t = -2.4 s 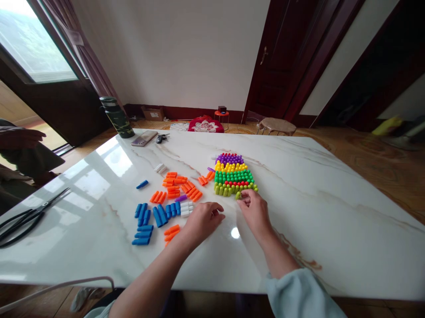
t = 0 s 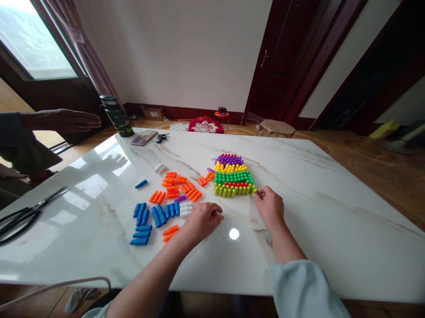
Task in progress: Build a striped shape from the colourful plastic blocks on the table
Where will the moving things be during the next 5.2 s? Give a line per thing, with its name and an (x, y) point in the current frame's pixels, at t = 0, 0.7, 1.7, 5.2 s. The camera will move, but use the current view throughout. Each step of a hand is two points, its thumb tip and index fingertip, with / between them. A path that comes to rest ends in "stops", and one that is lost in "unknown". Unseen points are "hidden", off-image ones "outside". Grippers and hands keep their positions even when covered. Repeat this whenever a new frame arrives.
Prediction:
left hand: (220, 217)/(222, 215) (220, 218)/(223, 216) (220, 219)/(223, 216) (200, 222)/(204, 224)
right hand: (256, 195)/(257, 194) (252, 195)/(256, 200) (249, 196)/(255, 198) (181, 244)/(186, 252)

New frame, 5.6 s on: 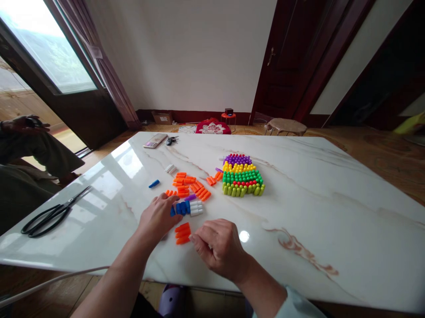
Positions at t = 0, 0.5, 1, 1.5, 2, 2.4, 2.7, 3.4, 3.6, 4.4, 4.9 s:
blue three-peg block: (182, 208) (188, 205) (187, 204) (188, 193) (216, 206) (220, 205) (227, 203) (225, 205) stops
blue two-peg block: hidden hidden hidden hidden (195, 216) (204, 220) (208, 226) (212, 230) stops
blue two-peg block: hidden hidden hidden hidden hidden (208, 212) (212, 218) (215, 222) stops
left hand: (178, 214)/(179, 200) (184, 212)/(189, 199) (180, 211)/(187, 199) (187, 199)/(188, 194) (213, 199)/(209, 201) (219, 200)/(218, 205) (224, 205)/(224, 210) (225, 208)/(226, 211) stops
right hand: (193, 238)/(199, 246) (193, 237)/(199, 246) (198, 227)/(201, 235) (208, 214)/(207, 220) (211, 213)/(211, 201) (222, 208)/(215, 202) (227, 205)/(223, 201) (229, 207)/(220, 203) stops

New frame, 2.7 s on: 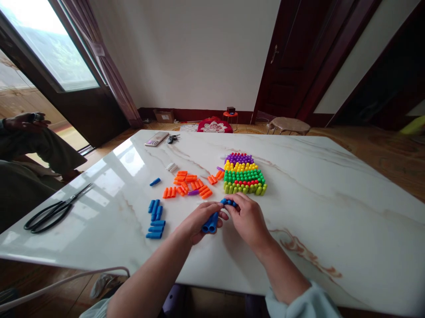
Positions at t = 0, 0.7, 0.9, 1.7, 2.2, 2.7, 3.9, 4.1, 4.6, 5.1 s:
blue three-peg block: (228, 203) (226, 205) (226, 205) (225, 205) (225, 205) (226, 207) (235, 204) (237, 205) (234, 200) (231, 194)
blue two-peg block: (209, 226) (213, 230) (212, 230) (212, 231) (212, 231) (212, 231) (205, 222) (206, 224) (216, 226) (217, 221)
left hand: (225, 205)/(225, 209) (226, 208)/(227, 211) (225, 208)/(227, 211) (226, 208)/(226, 212) (226, 208)/(226, 212) (227, 208)/(226, 212) (214, 203)/(210, 198) (218, 203)/(216, 201) (231, 207)/(231, 205) (230, 204)/(232, 200)
right hand: (229, 205)/(224, 201) (230, 207)/(221, 203) (231, 208)/(221, 203) (230, 208)/(221, 204) (230, 208)/(221, 204) (230, 208)/(220, 204) (237, 204)/(233, 198) (245, 204)/(245, 203) (238, 200)/(237, 197) (233, 205)/(230, 202)

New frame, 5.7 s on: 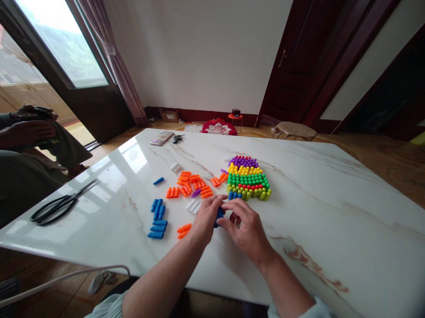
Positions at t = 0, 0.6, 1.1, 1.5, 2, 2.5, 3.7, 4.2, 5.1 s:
blue two-peg block: (218, 216) (232, 208) (232, 210) (231, 216) (242, 211) (249, 201) stops
blue two-peg block: (220, 211) (231, 201) (227, 201) (223, 198) (214, 191) (220, 195) (221, 196) (233, 212) (260, 206)
left hand: (225, 196)/(228, 198) (234, 200)/(238, 208) (228, 196)/(225, 201) (223, 191)/(220, 199) (213, 186)/(210, 193) (219, 190)/(216, 196) (220, 190)/(218, 198) (235, 209)/(231, 210) (235, 223)/(237, 219)
right hand: (219, 219)/(220, 209) (235, 200)/(235, 201) (233, 213)/(233, 213) (229, 217)/(226, 217) (243, 211)/(242, 207) (255, 207)/(256, 202) (245, 209)/(244, 208) (233, 213)/(231, 205) (264, 208)/(266, 206)

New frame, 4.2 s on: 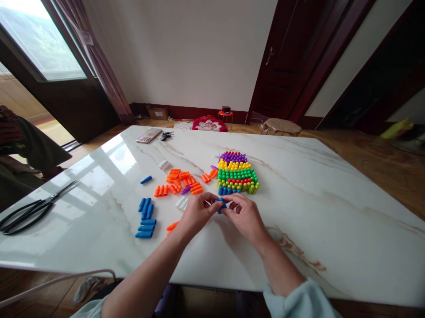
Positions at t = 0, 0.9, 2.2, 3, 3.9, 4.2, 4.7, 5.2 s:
blue two-peg block: (221, 205) (248, 199) (245, 192) stops
blue two-peg block: (147, 212) (147, 212) hidden hidden (213, 204) (216, 205) (218, 210) (260, 200)
blue two-peg block: (144, 205) (144, 205) hidden (151, 195) (205, 205) (209, 197) (210, 193) (205, 190)
blue three-peg block: (146, 229) (146, 229) hidden hidden (194, 215) (197, 214) (199, 211) (197, 208)
left hand: (225, 202)/(221, 204) (225, 217)/(227, 213) (167, 200)/(163, 191) (150, 200)/(151, 198) (208, 193)/(209, 199) (210, 188)/(213, 201) (211, 189)/(213, 198) (207, 186)/(207, 195)
right hand: (223, 207)/(221, 199) (253, 200)/(254, 199) (239, 203)/(238, 207) (227, 208)/(224, 212) (214, 209)/(211, 200) (221, 204)/(218, 203) (218, 212)/(217, 209) (263, 203)/(262, 199)

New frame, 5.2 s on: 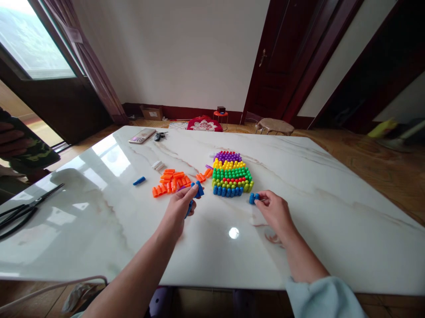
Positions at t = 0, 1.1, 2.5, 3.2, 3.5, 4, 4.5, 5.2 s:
blue two-peg block: (254, 198) (248, 191) stops
blue two-peg block: (198, 189) (209, 198) (225, 205) (219, 194) stops
blue three-peg block: (190, 208) (199, 213) (196, 212) (198, 208) (203, 205) (220, 203) (231, 200) (230, 196)
left hand: (201, 185)/(201, 195) (212, 194)/(212, 199) (203, 192)/(205, 195) (200, 193)/(203, 193) (198, 191)/(204, 192) (215, 198)/(218, 203) (225, 211)/(224, 212) (230, 214)/(225, 205)
right hand: (257, 200)/(256, 197) (249, 198)/(248, 199) (227, 210)/(230, 215) (214, 213)/(212, 199) (219, 203)/(212, 198) (223, 204)/(218, 200) (237, 204)/(239, 207) (232, 207)/(228, 201)

